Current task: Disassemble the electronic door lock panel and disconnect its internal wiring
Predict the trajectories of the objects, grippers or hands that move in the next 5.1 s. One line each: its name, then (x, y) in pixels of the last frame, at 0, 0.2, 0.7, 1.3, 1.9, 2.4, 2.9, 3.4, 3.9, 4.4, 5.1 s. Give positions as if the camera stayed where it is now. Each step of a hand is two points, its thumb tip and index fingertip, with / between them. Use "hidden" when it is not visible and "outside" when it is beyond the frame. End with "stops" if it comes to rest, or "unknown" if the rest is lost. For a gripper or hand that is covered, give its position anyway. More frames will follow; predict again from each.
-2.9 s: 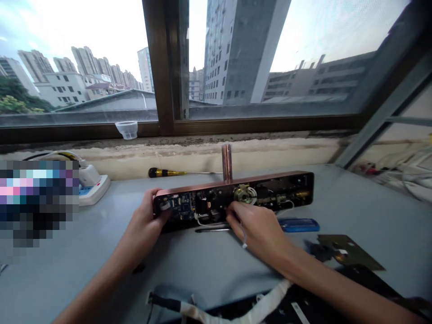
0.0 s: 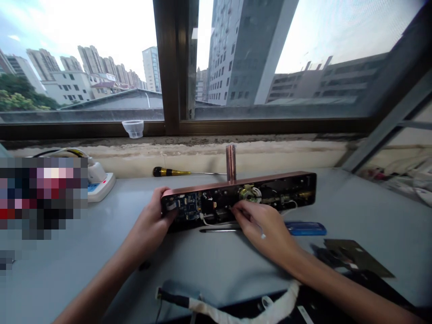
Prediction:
thin gray cable with white connectors: (257, 226) (257, 226) (257, 226) (255, 228) (253, 227) (246, 225) (248, 223) (252, 219) (269, 218) (253, 228) (259, 205)
left hand: (175, 207)/(174, 194) (175, 208)/(174, 195) (174, 209)/(174, 195) (174, 210)/(174, 195) (174, 209)/(174, 195) (173, 211)/(175, 195) (174, 210)/(176, 195) (174, 211)/(176, 195) (181, 204)/(178, 180) (221, 238)/(223, 243) (222, 247)/(222, 254)
right hand: (238, 211)/(234, 215) (238, 211)/(233, 215) (238, 210)/(235, 217) (239, 213)/(236, 219) (238, 213)/(235, 216) (237, 210)/(234, 216) (237, 209)/(235, 217) (237, 209)/(232, 214) (229, 218)/(230, 227) (223, 230)/(228, 240) (246, 199)/(244, 204)

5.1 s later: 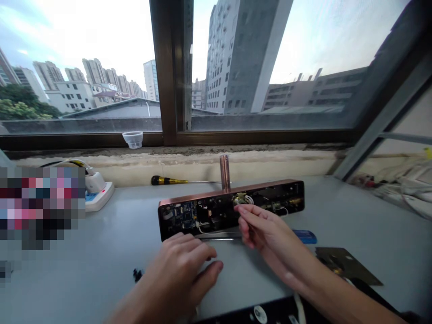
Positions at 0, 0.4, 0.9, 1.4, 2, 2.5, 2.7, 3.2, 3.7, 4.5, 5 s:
left hand: (215, 256)/(216, 262) (164, 207)/(164, 202) (170, 204)/(172, 200) (172, 214)/(172, 199) (170, 223)/(172, 200) (170, 224)/(173, 202) stops
right hand: (236, 209)/(236, 213) (239, 223)/(234, 229) (231, 218)/(227, 224) (230, 219)/(227, 223) (230, 219)/(230, 225) (230, 217)/(230, 225) (229, 218)/(229, 225) (229, 217)/(229, 227) (229, 216)/(227, 222) (229, 218)/(233, 230) (229, 222)/(227, 226)

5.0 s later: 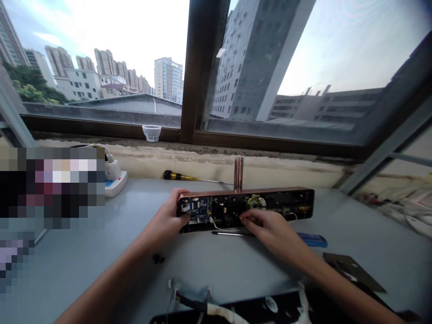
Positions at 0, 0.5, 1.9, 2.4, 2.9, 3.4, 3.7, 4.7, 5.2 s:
right hand: (243, 219)/(239, 223) (244, 218)/(242, 223) (243, 218)/(243, 225) (240, 216)/(241, 224) (242, 216)/(242, 225) (241, 217)/(241, 225) (243, 217)/(241, 222) (242, 215)/(241, 220) (266, 246)/(252, 240)

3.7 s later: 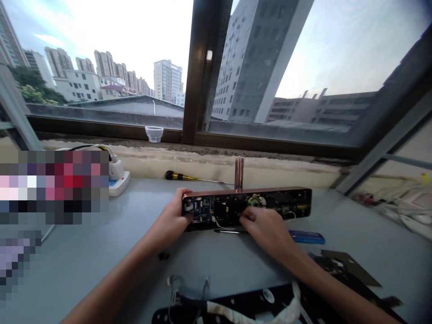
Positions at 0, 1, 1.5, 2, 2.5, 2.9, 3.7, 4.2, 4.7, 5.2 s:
right hand: (244, 216)/(242, 221) (243, 214)/(242, 219) (267, 242)/(254, 237) (218, 226)/(212, 228) (209, 220)/(205, 225) (212, 221)/(209, 226) (211, 220)/(207, 225) stops

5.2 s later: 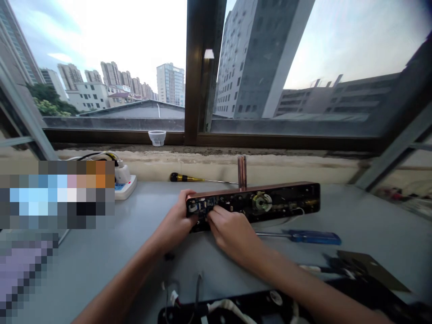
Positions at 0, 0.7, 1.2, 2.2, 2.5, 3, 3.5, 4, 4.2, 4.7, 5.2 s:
thin gray cable with white connectors: hidden (226, 250) (232, 228) (243, 240) (239, 239) (245, 235) (240, 232) (231, 228) (226, 226) (223, 221) (231, 232)
left hand: (195, 218)/(197, 197) (197, 207)/(193, 183) (211, 223)/(220, 224) (228, 237)/(236, 243) (232, 242)/(241, 248) (194, 200)/(187, 180) (198, 217)/(198, 197) (198, 217)/(198, 200) stops
right hand: (213, 220)/(211, 225) (222, 254)/(217, 264) (246, 228)/(239, 227) (242, 213)/(233, 214) (234, 214)/(233, 215) (238, 208)/(235, 214) (235, 209)/(236, 216) (235, 210)/(236, 216) (235, 209)/(236, 216) (235, 208)/(232, 209) (237, 212)/(232, 217)

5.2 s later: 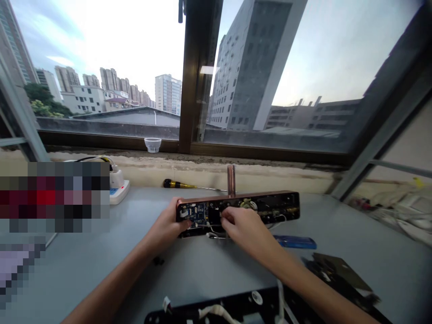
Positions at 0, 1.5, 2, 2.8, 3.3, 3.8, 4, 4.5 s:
thin gray cable with white connectors: (220, 237) (235, 230) (235, 230) (238, 232) (236, 233) (223, 229) (225, 229) (229, 233)

